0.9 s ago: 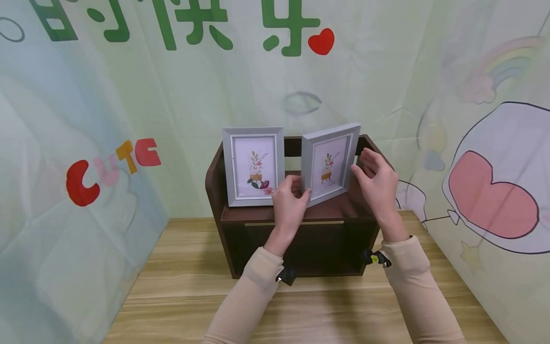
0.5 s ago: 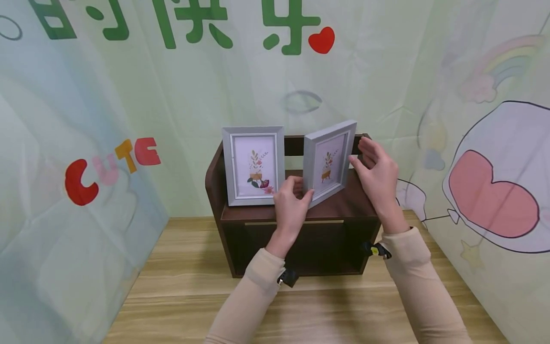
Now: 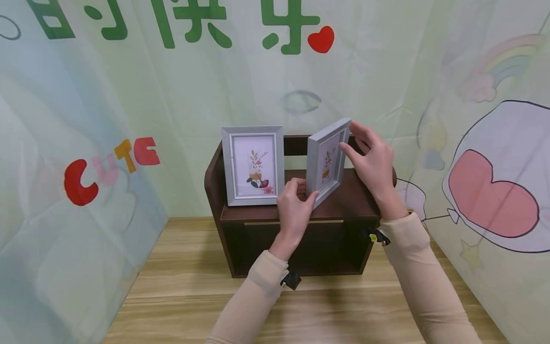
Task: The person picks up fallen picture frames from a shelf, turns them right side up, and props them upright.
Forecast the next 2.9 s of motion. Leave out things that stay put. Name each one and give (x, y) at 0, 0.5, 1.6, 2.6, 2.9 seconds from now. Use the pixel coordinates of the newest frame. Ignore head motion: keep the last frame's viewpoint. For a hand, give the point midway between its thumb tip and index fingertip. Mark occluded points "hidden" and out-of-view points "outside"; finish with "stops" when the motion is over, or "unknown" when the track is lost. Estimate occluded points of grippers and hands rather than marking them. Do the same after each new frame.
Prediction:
left hand: (302, 188) (305, 188) (311, 192) (312, 196) unknown
right hand: (334, 136) (320, 135) (313, 143) (315, 143) unknown

